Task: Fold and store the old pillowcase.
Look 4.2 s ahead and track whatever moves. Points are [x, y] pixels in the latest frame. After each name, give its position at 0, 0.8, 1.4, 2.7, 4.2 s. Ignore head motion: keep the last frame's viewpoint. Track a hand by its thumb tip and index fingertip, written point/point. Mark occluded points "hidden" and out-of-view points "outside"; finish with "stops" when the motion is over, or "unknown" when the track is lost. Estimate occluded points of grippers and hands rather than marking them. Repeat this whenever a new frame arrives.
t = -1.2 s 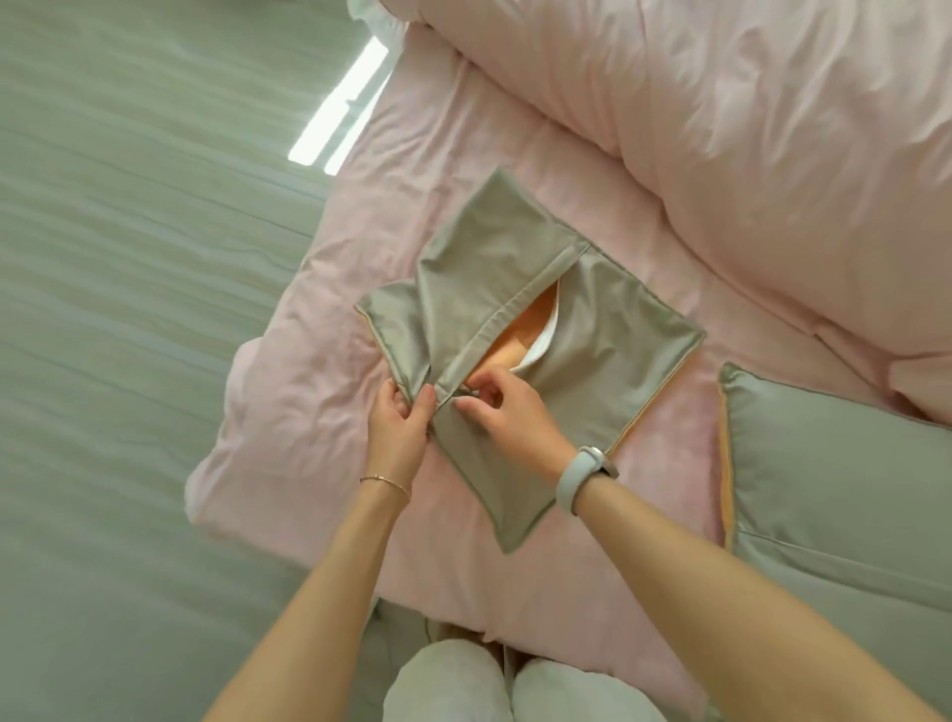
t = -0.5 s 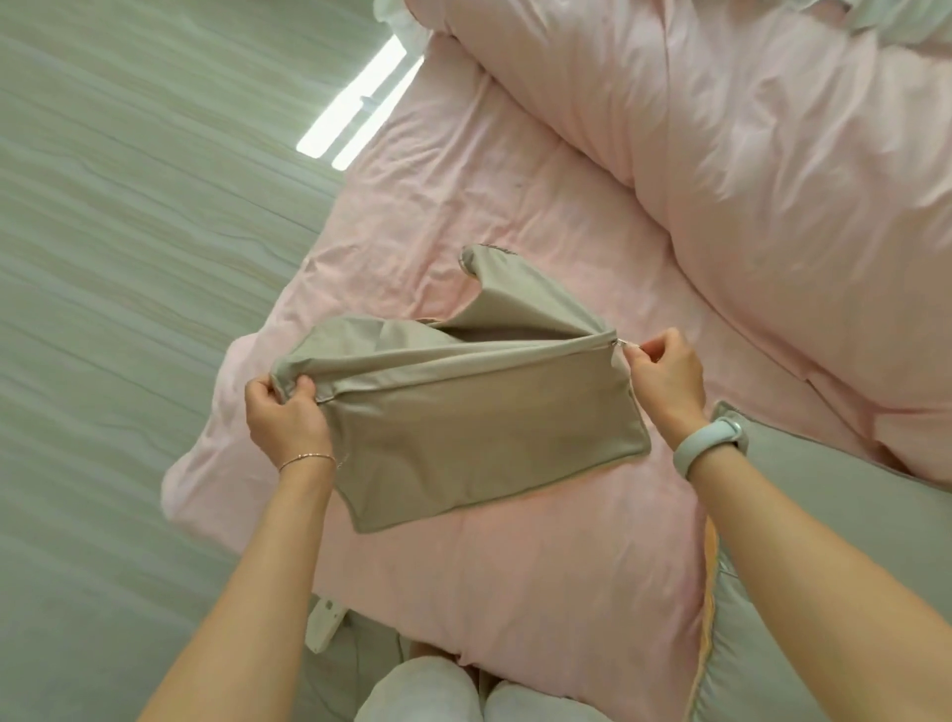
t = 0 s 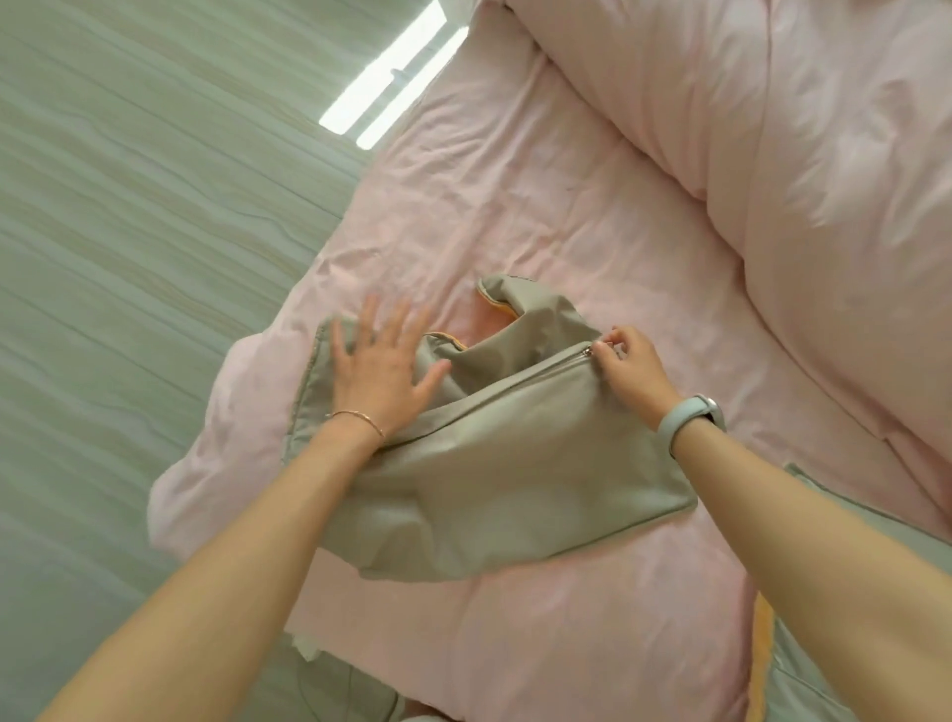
grey and orange pillowcase: [483, 432] [486, 435] [513, 354] [504, 454] [405, 484]
left hand: [449, 355]/[424, 296] [402, 334]/[382, 320] [384, 177]/[355, 174] [506, 471]/[508, 458] [325, 455]/[312, 415]
right hand: [594, 343]/[596, 349] [518, 262]/[532, 238] [720, 140]/[731, 137] [625, 454]/[622, 413] [462, 455]/[474, 455]

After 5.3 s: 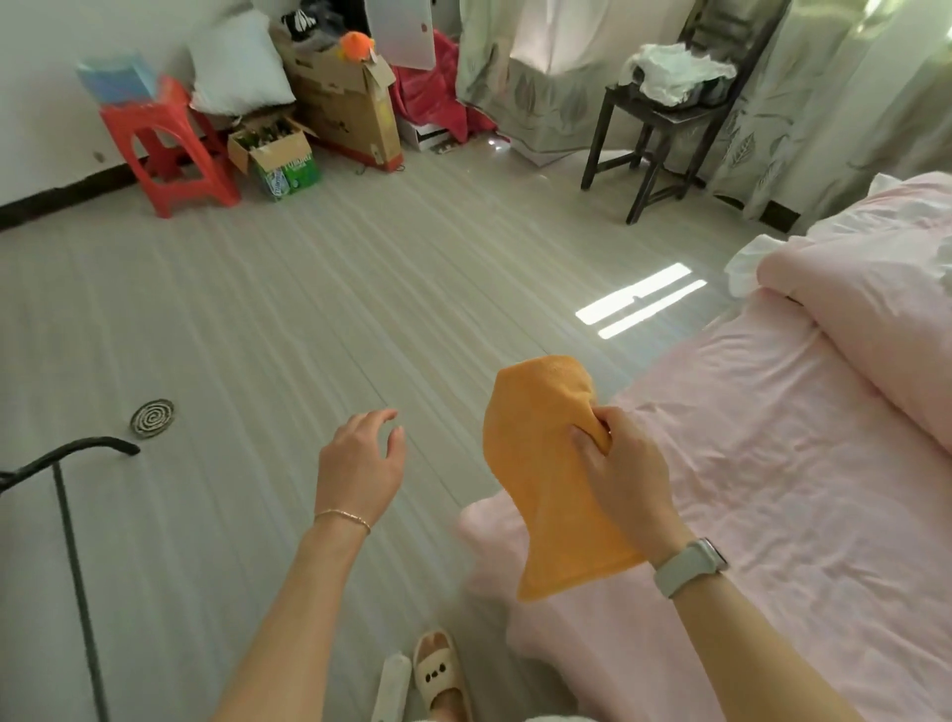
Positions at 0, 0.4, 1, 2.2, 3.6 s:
grey and orange pillowcase: [558, 473] [407, 357] [431, 185] [579, 29] [685, 45]
left hand: [392, 427]/[388, 411] [273, 343]/[275, 336] [338, 176]/[338, 180] [542, 19]/[544, 23] [673, 49]/[676, 47]
right hand: [576, 422]/[582, 412] [428, 307]/[435, 309] [442, 158]/[449, 165] [593, 15]/[597, 21] [698, 48]/[714, 41]

